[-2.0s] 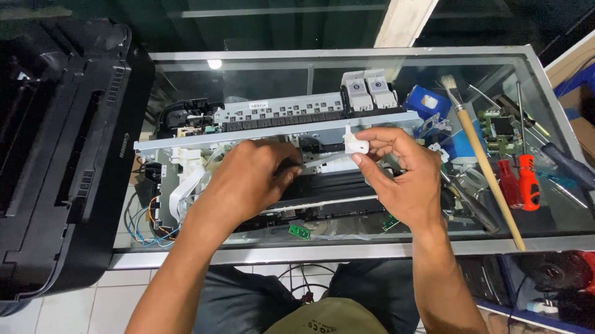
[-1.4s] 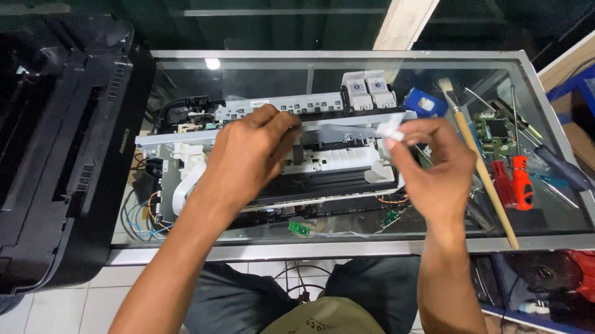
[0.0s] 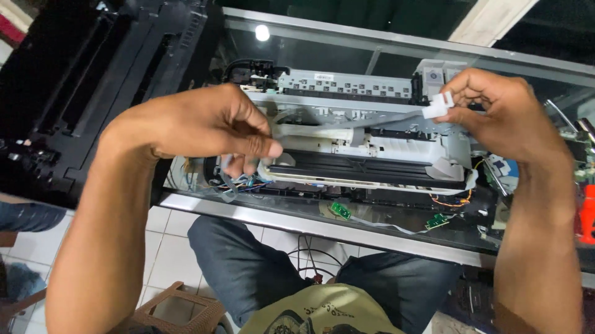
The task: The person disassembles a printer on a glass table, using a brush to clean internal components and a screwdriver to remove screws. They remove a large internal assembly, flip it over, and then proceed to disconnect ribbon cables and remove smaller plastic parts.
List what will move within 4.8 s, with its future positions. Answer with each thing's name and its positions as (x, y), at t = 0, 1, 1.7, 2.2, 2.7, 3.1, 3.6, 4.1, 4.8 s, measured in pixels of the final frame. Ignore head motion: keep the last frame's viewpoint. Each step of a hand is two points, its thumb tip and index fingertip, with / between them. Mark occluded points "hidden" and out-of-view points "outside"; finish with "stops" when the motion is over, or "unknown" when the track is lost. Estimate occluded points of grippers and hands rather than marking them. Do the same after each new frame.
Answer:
small white plastic clip: (438, 107) (468, 74) outside outside outside (324, 44) (395, 7) (411, 28) (447, 75)
long flat grey ribbon tube: (358, 123) (339, 63) (404, 35) (438, 37) (308, 39) (279, 93) (319, 39) (309, 109) (327, 147)
looped blue and white wires: (206, 179) (206, 179) (206, 179) (206, 179) (214, 108) (225, 135) (235, 127) hidden hidden
left hand: (276, 156)/(256, 173) (221, 60)/(194, 92) (302, 55)/(294, 65) (274, 31)/(275, 76) (215, 121)/(236, 99) (254, 114)/(252, 122) (242, 108)/(244, 111) (245, 157)/(263, 121) (303, 190)/(302, 155)
right hand: (439, 118)/(442, 104) (460, 97)/(478, 82) outside (299, 74)/(306, 44) (313, 26)/(322, 23) (285, 92)/(289, 77) (320, 30)/(328, 33) (326, 63)/(320, 65) (335, 138)/(351, 134)

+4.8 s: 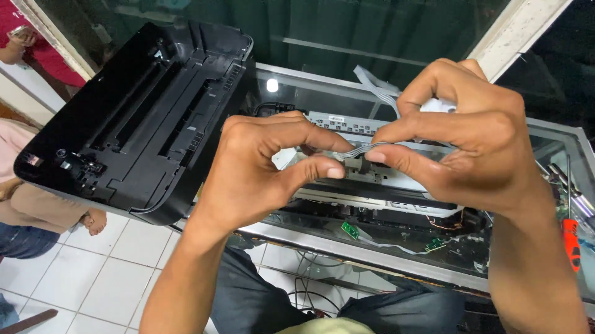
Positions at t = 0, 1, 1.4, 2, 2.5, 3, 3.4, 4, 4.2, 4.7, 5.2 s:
small white plastic clip: (437, 108) (435, 113) (412, 109) (390, 141) hidden hidden hidden hidden hidden hidden hidden
long flat grey ribbon tube: (361, 149) (364, 160) (349, 150) (344, 165) (339, 182) (339, 184) (344, 182) (342, 169) (346, 167) (354, 169) (369, 168)
left hand: (349, 172)/(347, 151) (348, 164)/(347, 158) (341, 155)/(345, 152) (337, 166)/(335, 168) (336, 190)/(340, 183) (336, 193)/(337, 182) (335, 185)/(333, 181) (327, 169)/(324, 169) (344, 173)/(343, 163) (333, 165)/(325, 166) (358, 153)/(359, 161)
right hand: (363, 148)/(375, 144) (366, 161)/(378, 155) (353, 147)/(359, 144) (349, 171)/(355, 165) (344, 184)/(351, 178) (345, 187)/(351, 182) (353, 183)/(351, 182) (358, 172)/(363, 174) (360, 173)/(365, 175) (376, 173)/(382, 176) (377, 181)/(376, 170)

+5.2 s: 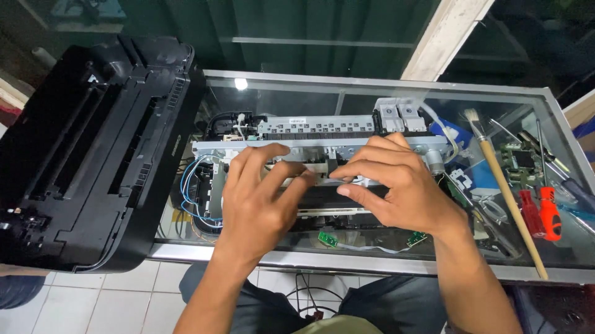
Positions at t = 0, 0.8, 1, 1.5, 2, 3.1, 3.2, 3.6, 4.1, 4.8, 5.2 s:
small white plastic clip: hidden hidden hidden (375, 182) (396, 162) (456, 159) (462, 158) (467, 156) (464, 158) (423, 152) (401, 149)
long flat grey ribbon tube: (324, 180) (325, 173) (326, 179) (331, 182) (328, 166) (357, 146) (354, 149) (350, 145) (340, 147) (316, 143) (294, 140)
left hand: (307, 167)/(310, 175) (318, 178)/(327, 180) (305, 178)/(308, 180) (327, 188)/(326, 183) (298, 169)/(292, 179) (316, 156)/(312, 150) (317, 154)/(313, 148) (305, 141)/(309, 133) (279, 146)/(280, 140) (268, 140)/(266, 132) (225, 141)/(227, 132)
right hand: (336, 191)/(333, 179) (343, 172)/(331, 170) (339, 177)/(342, 173) (336, 180)/(338, 185) (364, 161)/(360, 153) (472, 132)/(437, 139) (432, 158)/(420, 148) (436, 159)/(432, 153) (433, 153)/(434, 157) (376, 157)/(379, 150) (376, 157)/(379, 151)

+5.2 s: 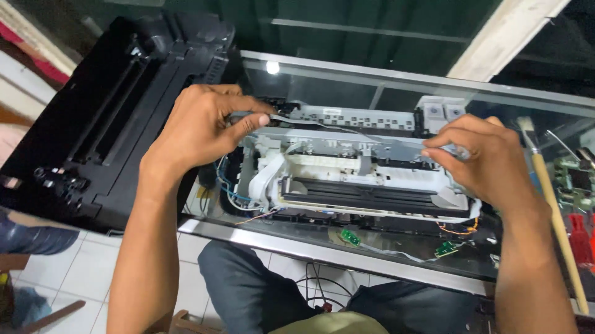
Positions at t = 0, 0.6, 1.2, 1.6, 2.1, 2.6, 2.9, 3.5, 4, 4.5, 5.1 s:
small white plastic clip: (453, 150) hidden hidden (443, 126) (427, 178) (410, 170) (405, 169) (407, 172) (403, 167) (390, 153) (382, 151)
long flat grey ribbon tube: (335, 129) (333, 128) (317, 128) (335, 133) (357, 130) stops
left hand: (270, 122)/(272, 113) (256, 118)/(258, 109) (240, 129)/(245, 121) (253, 134)/(256, 110) (399, 182)/(413, 154) (403, 181)/(413, 157) (394, 182)/(410, 148) (402, 187)/(418, 151) (393, 175)/(413, 149) (387, 175)/(394, 139) (373, 166)/(382, 138)
right hand: (423, 156)/(427, 150) (392, 154)/(391, 139) (374, 148)/(375, 132) (423, 140)/(410, 119) (418, 187)/(405, 169) (409, 183)/(403, 174) (412, 181)/(403, 170) (416, 178)/(401, 175) (406, 189)/(403, 168) (418, 177)/(414, 162) (436, 151)/(428, 142)

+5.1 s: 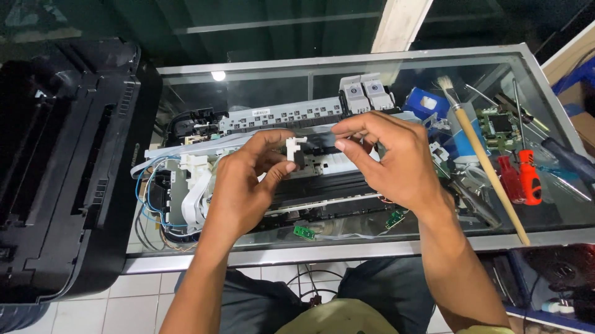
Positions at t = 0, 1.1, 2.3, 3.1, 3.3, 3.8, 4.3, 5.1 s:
small white plastic clip: (295, 148) (301, 165) (307, 159) (305, 160) (306, 160) (301, 150) (312, 154) hidden
left hand: (290, 165)/(291, 135) (293, 174)/(302, 142) (305, 173)/(298, 184) (293, 173)/(293, 153) (294, 174)/(294, 154) (294, 168)/(292, 136) (280, 165)/(286, 136) (277, 174)/(278, 170)
right hand: (342, 137)/(331, 130) (316, 167)/(303, 156) (311, 181)/(316, 160) (323, 177)/(329, 168) (320, 176)/(328, 165) (311, 143)/(311, 140) (322, 144)/(316, 146) (325, 150)/(318, 144)

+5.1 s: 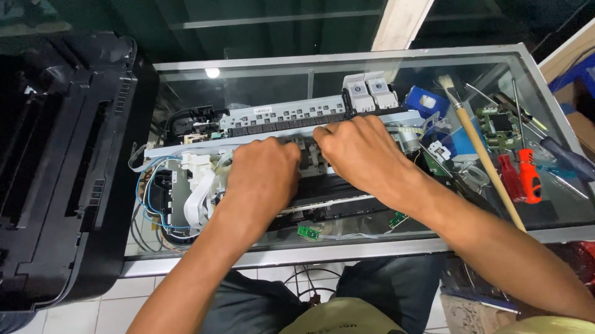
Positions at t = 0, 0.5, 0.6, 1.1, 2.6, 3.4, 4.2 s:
left hand: (283, 171)/(284, 166) (282, 167)/(282, 165) (283, 167)/(283, 165) (286, 168)/(285, 165) (296, 150)/(306, 117) (312, 153)/(316, 126) (317, 162)/(307, 156)
right hand: (332, 145)/(326, 140) (328, 140)/(330, 142) (326, 141)/(332, 142) (324, 137)/(331, 140) (394, 152)/(397, 150) (388, 225)/(392, 221) (382, 225)/(386, 222)

